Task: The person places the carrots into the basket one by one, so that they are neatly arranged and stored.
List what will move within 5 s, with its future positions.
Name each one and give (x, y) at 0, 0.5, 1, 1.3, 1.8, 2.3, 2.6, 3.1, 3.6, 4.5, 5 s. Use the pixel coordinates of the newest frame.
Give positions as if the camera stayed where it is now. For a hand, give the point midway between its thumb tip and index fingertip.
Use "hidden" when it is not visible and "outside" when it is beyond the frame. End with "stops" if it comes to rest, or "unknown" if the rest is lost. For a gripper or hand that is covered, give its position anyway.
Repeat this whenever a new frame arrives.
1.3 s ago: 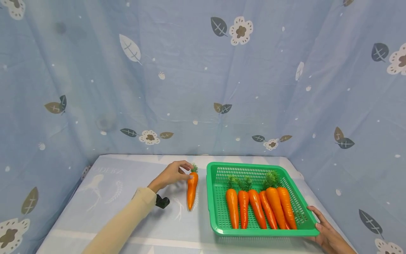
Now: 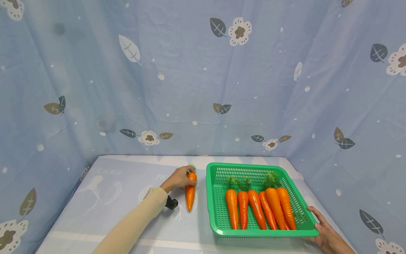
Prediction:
orange carrot with green top: (191, 189) (188, 186) (187, 180) (189, 178) (193, 175) (200, 173) (206, 175) (219, 178) (231, 180) (250, 189) (259, 200)
left hand: (194, 179) (192, 175) (190, 168) (191, 165) (195, 162) (203, 160) (209, 160) (222, 163) (235, 165) (253, 174) (262, 186)

